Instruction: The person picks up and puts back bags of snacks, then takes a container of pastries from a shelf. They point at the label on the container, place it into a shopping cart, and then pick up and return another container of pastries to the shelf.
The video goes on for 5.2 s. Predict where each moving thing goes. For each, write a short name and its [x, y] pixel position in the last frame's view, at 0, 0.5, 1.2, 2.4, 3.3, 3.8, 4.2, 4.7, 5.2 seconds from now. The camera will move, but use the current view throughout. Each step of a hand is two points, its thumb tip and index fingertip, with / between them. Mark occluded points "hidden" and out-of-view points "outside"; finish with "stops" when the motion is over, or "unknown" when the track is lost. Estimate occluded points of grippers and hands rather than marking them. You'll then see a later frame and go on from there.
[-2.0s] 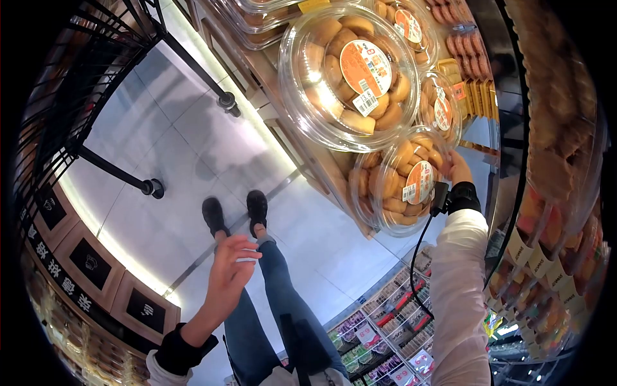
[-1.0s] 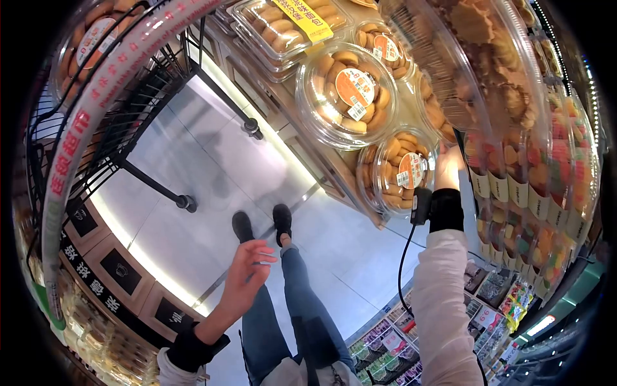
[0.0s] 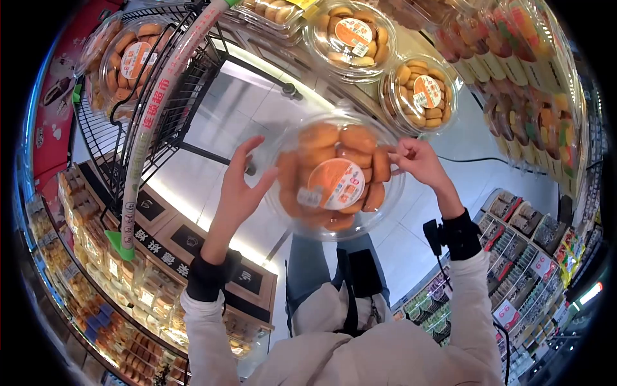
round clear tub of small cakes with orange label: [333, 177] [338, 223] [325, 154] [332, 150] [350, 136] [403, 35] [419, 10] [435, 30] [441, 42]
left hand: [271, 171]/[261, 138] [288, 234]/[298, 200] [273, 213]/[273, 173] [280, 208]/[281, 167] [296, 145]/[299, 135] [301, 147]/[309, 142] [307, 153]/[312, 147] [314, 148]/[320, 142] [321, 163]/[326, 157]
right hand: [392, 156]/[405, 162] [339, 177]/[348, 164] [351, 213]/[345, 176] [417, 160]/[423, 141] [411, 162]/[415, 161] [433, 77]/[429, 78] [448, 42]/[445, 42] [449, 59]/[452, 58] [452, 65]/[458, 61]

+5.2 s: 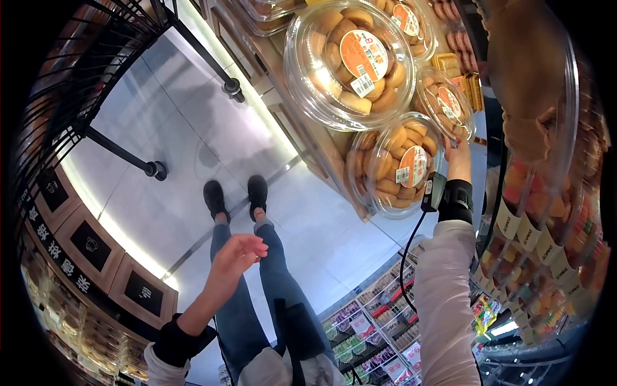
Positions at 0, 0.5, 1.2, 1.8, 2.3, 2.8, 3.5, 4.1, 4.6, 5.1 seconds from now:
round clear tub of small cakes with orange label: [446, 106] [438, 101] [428, 96] stops
round clear tub of small cakes with orange label: [405, 166] [405, 166] [405, 166] [405, 166] [405, 166] [405, 166] [405, 166] [405, 166] [406, 166] [449, 147]
left hand: [252, 254]/[259, 242] [263, 249]/[270, 237] [266, 250]/[272, 240] [241, 356]/[247, 328] outside unknown
right hand: [445, 135]/[454, 133] [447, 137]/[445, 138] [455, 125]/[452, 129] [320, 255]/[329, 226] outside [380, 341]/[380, 325] [414, 266]/[404, 252] [378, 213]/[362, 211] [388, 208]/[384, 203] [430, 188]/[426, 185]

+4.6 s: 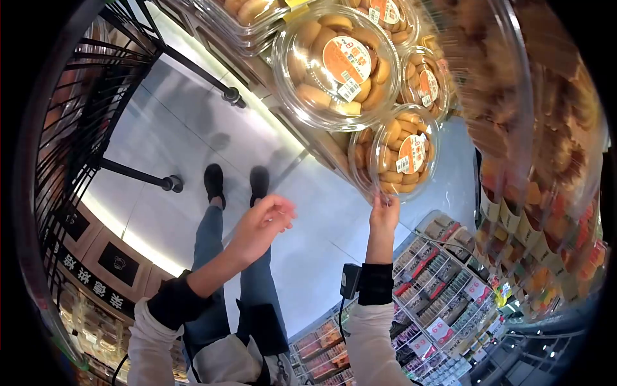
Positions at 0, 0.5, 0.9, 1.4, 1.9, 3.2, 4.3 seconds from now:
round clear tub of small cakes with orange label: [404, 153] [442, 130] [449, 94] [441, 86] [443, 87] [433, 67] [434, 69]
left hand: [285, 215]/[294, 208] [287, 213]/[295, 203] [278, 212]/[282, 205] [275, 208]/[280, 200] [273, 202]/[279, 196] [262, 206]/[267, 198] [255, 191]/[259, 183]
right hand: [390, 194]/[387, 189] [428, 173]/[423, 169] [442, 123]/[435, 118] [440, 122]/[431, 121] [431, 125]/[429, 123] [437, 84]/[436, 78] [385, 38]/[382, 41]

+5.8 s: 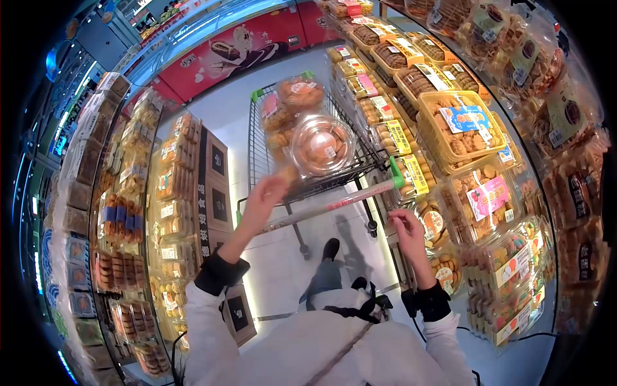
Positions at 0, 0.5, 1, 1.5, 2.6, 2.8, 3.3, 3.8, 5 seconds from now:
round clear tub of small cakes with orange label: [322, 146] [322, 146] [322, 144] [321, 142] [357, 162] [377, 195] [379, 260] [365, 259] [443, 246]
left hand: [282, 191]/[283, 181] [286, 140]/[279, 138] [300, 139]/[298, 138] [299, 130]/[297, 130] [326, 107]/[321, 104] [350, 137]/[345, 135] [358, 216]/[351, 214] [329, 251]/[330, 232] [385, 250]/[387, 237]
right hand: [396, 219]/[393, 215] [373, 177]/[370, 174] [369, 172]/[366, 168] [374, 174]/[370, 171] [399, 205]/[412, 182] [416, 246]/[428, 216] [417, 299]/[422, 273] [396, 295]/[401, 275] [447, 267]/[448, 264]

